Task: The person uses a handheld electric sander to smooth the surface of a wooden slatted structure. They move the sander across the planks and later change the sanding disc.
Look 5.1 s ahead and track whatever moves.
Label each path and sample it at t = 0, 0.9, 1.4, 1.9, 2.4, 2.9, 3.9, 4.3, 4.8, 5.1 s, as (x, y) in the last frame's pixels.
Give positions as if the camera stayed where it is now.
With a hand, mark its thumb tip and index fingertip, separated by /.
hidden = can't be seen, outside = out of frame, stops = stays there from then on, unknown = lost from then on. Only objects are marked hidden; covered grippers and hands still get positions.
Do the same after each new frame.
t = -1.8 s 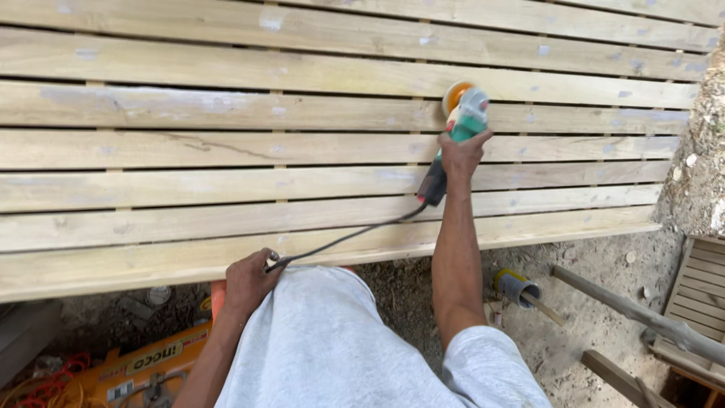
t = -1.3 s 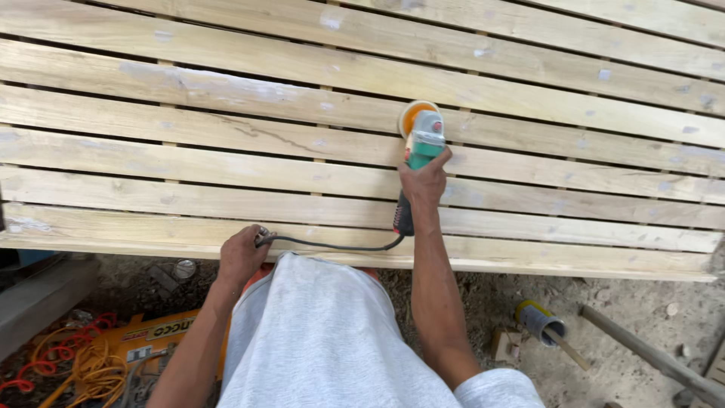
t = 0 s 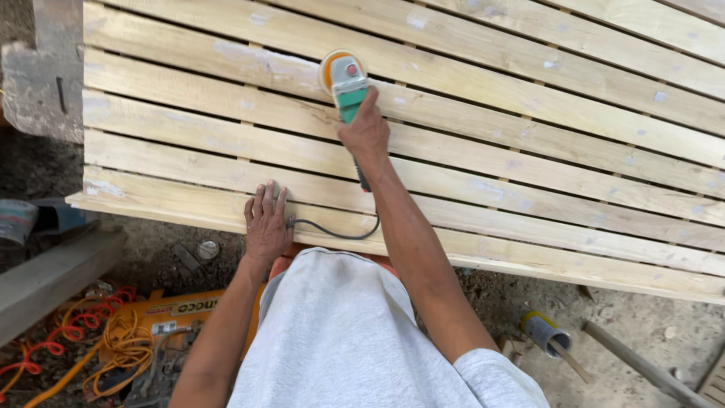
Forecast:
green corded electric disc sander: (352, 104) (334, 102) (361, 119) (398, 131) (359, 151) (442, 158) (544, 186) (643, 192) (672, 187) (643, 191)
left hand: (293, 217)/(282, 189) (294, 223)/(283, 189) (294, 223)/(284, 192) (297, 223)/(288, 190) (300, 216)/(290, 185) (299, 215)/(289, 186) (410, 261)/(404, 257) (496, 296)/(486, 288) (536, 301)/(526, 292) (546, 313)/(537, 304)
right hand: (343, 121)/(373, 87) (323, 117)/(348, 84) (349, 137)/(374, 104) (380, 144)/(413, 119) (352, 164)/(377, 129) (423, 169)/(458, 148) (524, 193)/(564, 184) (622, 196)/(663, 195) (650, 189)/(691, 187) (627, 195)/(663, 187)

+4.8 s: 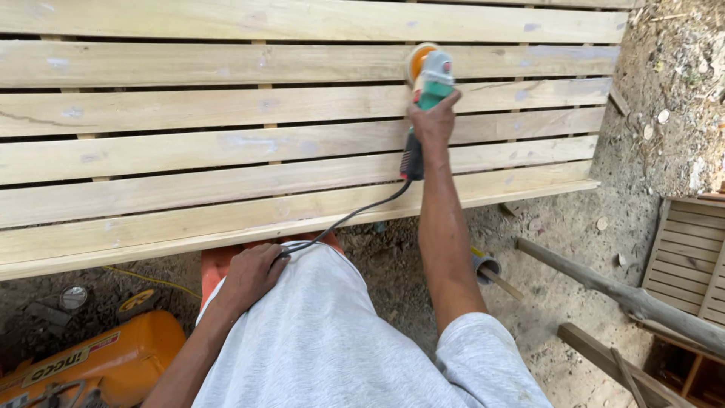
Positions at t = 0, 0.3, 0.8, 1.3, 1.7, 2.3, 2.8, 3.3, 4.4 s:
green corded electric disc sander: (433, 95) (397, 108) (484, 96) (545, 97) (601, 97) (584, 83) (629, 99) (643, 93) (646, 101)
left hand: (286, 260)/(281, 252) (294, 270)/(291, 263) (380, 294)/(376, 284) (465, 261)/(464, 249) (533, 229)/(530, 219) (544, 219)/(536, 212) (558, 222)/(549, 213) stops
right hand: (412, 103)/(450, 91) (385, 117)/(415, 99) (467, 97)/(504, 87) (527, 108)/(561, 96) (584, 108)/(619, 93) (566, 97)/(599, 78) (611, 107)/(650, 92) (626, 98)/(664, 93) (629, 108)/(663, 99)

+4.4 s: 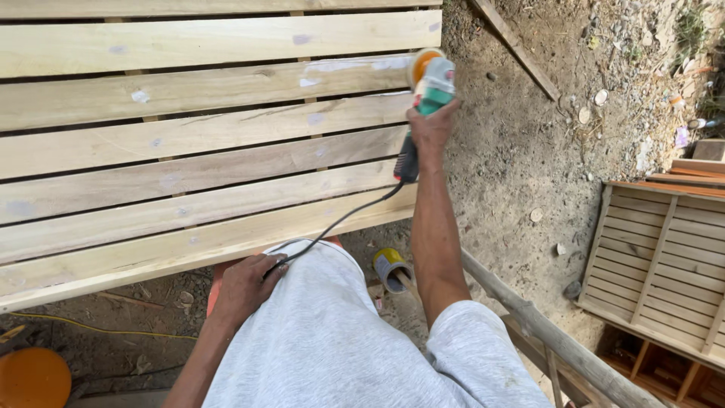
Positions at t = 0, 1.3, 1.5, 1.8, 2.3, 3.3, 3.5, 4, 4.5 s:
green corded electric disc sander: (432, 100) (432, 133) (410, 125) (434, 132) (322, 148) (320, 141) (360, 136) (252, 144) (125, 161)
left hand: (283, 268)/(281, 256) (285, 271)/(282, 261) (284, 272)/(282, 261) (279, 271)/(277, 261) (259, 272)/(258, 259) (255, 273)/(253, 262) (258, 274)/(256, 262) (232, 279)/(229, 268) (198, 290)/(194, 280)
right hand: (414, 109)/(450, 95) (414, 141)/(450, 132) (393, 137)/(427, 124) (414, 143)/(457, 133) (312, 163)/(339, 130) (308, 157)/(333, 125) (345, 146)/(376, 122) (248, 164)/(262, 123) (145, 183)/(128, 139)

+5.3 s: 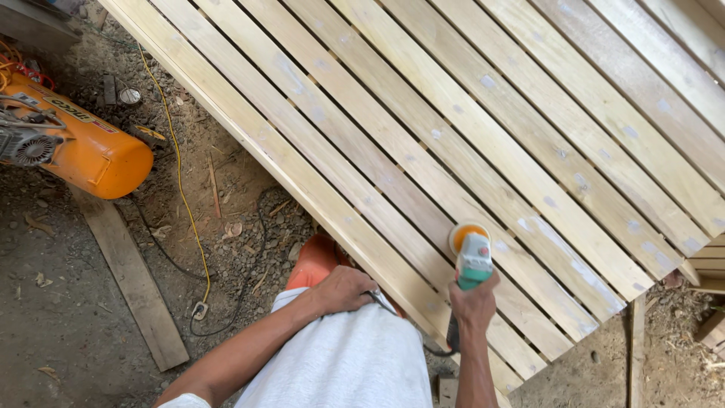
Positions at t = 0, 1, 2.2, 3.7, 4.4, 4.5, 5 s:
green corded electric disc sander: (472, 274) (331, 106) outside outside outside outside outside
left hand: (371, 302)/(374, 295) (300, 149)/(317, 154) (205, 67)/(207, 65) (209, 25)/(210, 27) (208, 26)/(209, 29) stops
right hand: (454, 282)/(492, 270) (333, 97)/(334, 79) outside outside outside outside outside

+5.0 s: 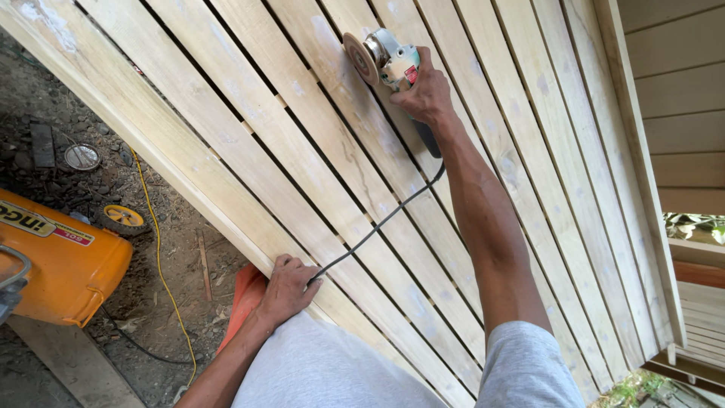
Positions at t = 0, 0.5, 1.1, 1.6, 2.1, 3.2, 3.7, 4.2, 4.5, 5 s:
green corded electric disc sander: (403, 79) (407, 85) (411, 90) (392, 78) (402, 93) (398, 92) (405, 102) (411, 118) (414, 127) (424, 139)
left hand: (320, 281)/(318, 275) (315, 281)/(314, 270) (310, 280)/(307, 268) (305, 281)/(303, 269) stops
right hand: (397, 98)/(414, 53) (405, 105)/(421, 63) (407, 111)/(424, 71) (395, 103)/(409, 63) (404, 118)/(418, 82) (405, 121)/(415, 82) (406, 130)/(422, 94) (414, 143)/(427, 108) (414, 148)/(431, 116) (420, 160)/(441, 124)

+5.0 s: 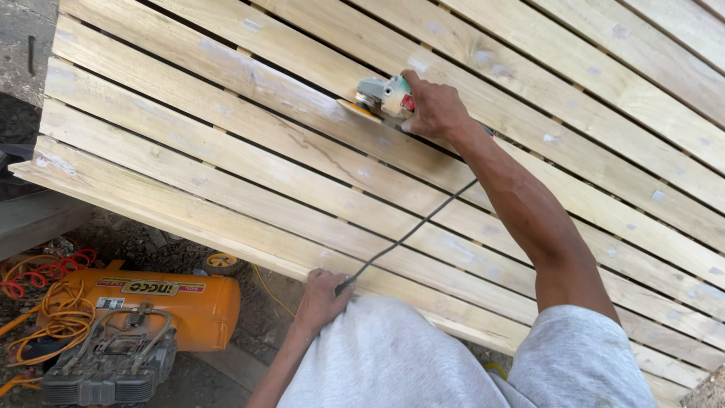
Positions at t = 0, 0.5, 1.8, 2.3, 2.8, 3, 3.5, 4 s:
green corded electric disc sander: (398, 101) (383, 90) (293, 32) (469, 130) (594, 268) (612, 319) outside outside
left hand: (352, 287)/(350, 278) (350, 286)/(348, 279) (347, 281)/(343, 274) (349, 285)/(345, 278) (413, 296)/(413, 290) (459, 323)/(458, 318) outside/(535, 402) outside
right hand: (406, 122)/(406, 76) (393, 113)/(391, 67) (315, 61)/(306, 11) (464, 148)/(484, 100) (599, 263)/(597, 251) (621, 320)/(610, 304) outside/(663, 398) outside

